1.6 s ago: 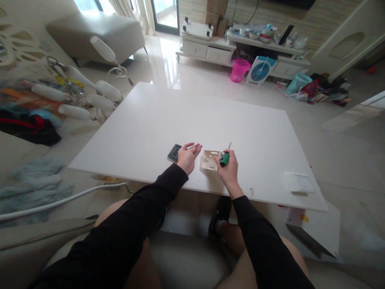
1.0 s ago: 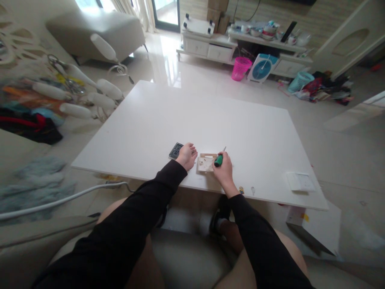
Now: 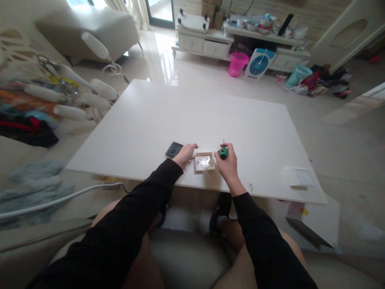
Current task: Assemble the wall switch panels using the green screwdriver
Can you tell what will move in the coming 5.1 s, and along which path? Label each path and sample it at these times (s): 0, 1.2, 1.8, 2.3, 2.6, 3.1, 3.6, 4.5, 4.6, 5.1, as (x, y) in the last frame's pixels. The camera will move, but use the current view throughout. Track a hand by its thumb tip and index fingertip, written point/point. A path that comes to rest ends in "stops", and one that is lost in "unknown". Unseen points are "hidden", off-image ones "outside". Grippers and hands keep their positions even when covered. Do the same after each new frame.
green screwdriver: (223, 152) (241, 148) (239, 148) (239, 148) (240, 148) (241, 148) (243, 147) (237, 149) (236, 148) (232, 150)
beige switch mounting box: (204, 161) (217, 167) (213, 170) (210, 167) stops
black switch module: (174, 150) (174, 150) (174, 150) (174, 150) (174, 150) (181, 149) (194, 143) (217, 151) (216, 152) (214, 148)
left hand: (198, 147)/(197, 148) (210, 175)/(209, 179) (212, 179)/(210, 175) unknown
right hand: (216, 152)/(220, 147) (231, 144)/(236, 142) (229, 145)/(234, 143) (230, 145)/(234, 143) (230, 145)/(235, 142) (231, 145)/(236, 142) (233, 142)/(237, 141) (225, 146)/(231, 143) (225, 146)/(231, 143) (217, 151)/(226, 144)

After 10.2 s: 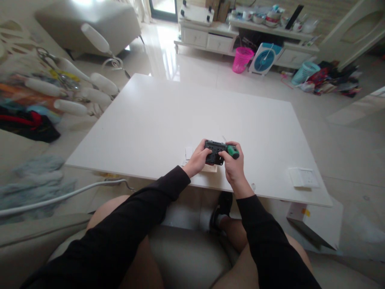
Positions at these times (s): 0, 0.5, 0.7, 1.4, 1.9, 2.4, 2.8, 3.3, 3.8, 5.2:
green screwdriver: (232, 151) (234, 150) (238, 148) (233, 151) (234, 156) (233, 160) (218, 162) (209, 163) (208, 163) (239, 148)
beige switch mounting box: (209, 169) (209, 169) (209, 169) (209, 169) (209, 169) (209, 169) (203, 163) (200, 167) hidden (208, 172)
black switch module: (215, 153) (215, 150) (212, 147) (222, 152) (228, 160) (226, 161) (211, 162) (203, 164) (202, 164) (208, 162)
left hand: (212, 151)/(211, 147) (211, 149)/(211, 144) (210, 147)/(211, 141) (202, 139)/(204, 142) (186, 161)/(193, 153) (185, 162)/(193, 155) (200, 174)/(205, 153) (200, 174)/(203, 160) (201, 174)/(203, 161) (203, 172)/(205, 158)
right hand: (221, 152)/(227, 145) (221, 150)/(229, 144) (222, 148)/(233, 141) (218, 160)/(227, 146) (227, 167)/(229, 153) (226, 170)/(227, 156) (213, 172)/(211, 157) (206, 173)/(203, 159) (203, 172)/(202, 160) (228, 146)/(234, 142)

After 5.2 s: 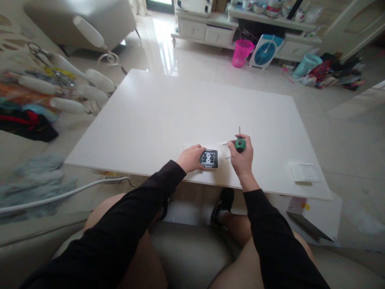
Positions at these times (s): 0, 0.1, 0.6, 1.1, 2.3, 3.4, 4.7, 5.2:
green screwdriver: (240, 144) (240, 144) (240, 144) (237, 145) (234, 146) (236, 145) (240, 144) (252, 141)
left hand: (203, 169)/(206, 155) (203, 168)/(205, 153) (201, 168)/(203, 151) (202, 167)/(202, 154) (203, 166)/(202, 154) (191, 152)/(192, 151) (196, 150)/(195, 152) (205, 137)/(201, 137)
right hand: (229, 142)/(235, 138) (229, 143)/(235, 138) (229, 143)/(234, 138) (227, 144)/(232, 138) (224, 146)/(229, 139) (226, 145)/(230, 139) (229, 142)/(234, 137) (249, 135)/(249, 140)

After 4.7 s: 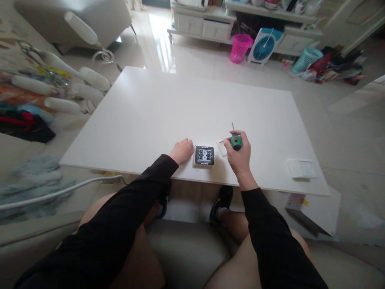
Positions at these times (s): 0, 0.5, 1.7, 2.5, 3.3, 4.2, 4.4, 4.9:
green screwdriver: (236, 141) (248, 138) (240, 141) (237, 142) (236, 139) (244, 136) (250, 136) (249, 137)
small metal screw: hidden hidden (202, 138) (203, 140) (201, 138) (205, 137) (211, 142) (213, 151)
left hand: (192, 148)/(192, 150) (201, 134)/(197, 135) (202, 137)/(197, 136) (202, 138)/(196, 137) (200, 137)/(194, 136) (201, 147)/(197, 139) (207, 165)/(205, 146) (204, 166)/(204, 154)
right hand: (225, 139)/(229, 134) (244, 131)/(245, 137) (241, 132)/(241, 140) (238, 131)/(238, 140) (231, 135)/(234, 138) (238, 130)/(240, 137) (245, 127)/(247, 136) (242, 129)/(246, 135)

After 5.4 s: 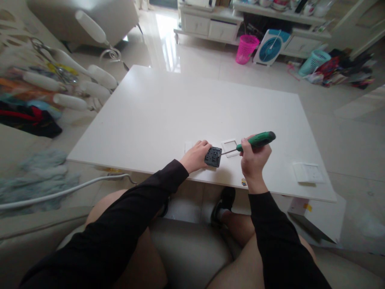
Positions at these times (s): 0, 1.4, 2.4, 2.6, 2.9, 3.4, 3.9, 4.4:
green screwdriver: (254, 142) (242, 145) (236, 142) stops
right hand: (242, 137)/(245, 141) (231, 143)/(237, 150) (225, 142)/(232, 147) stops

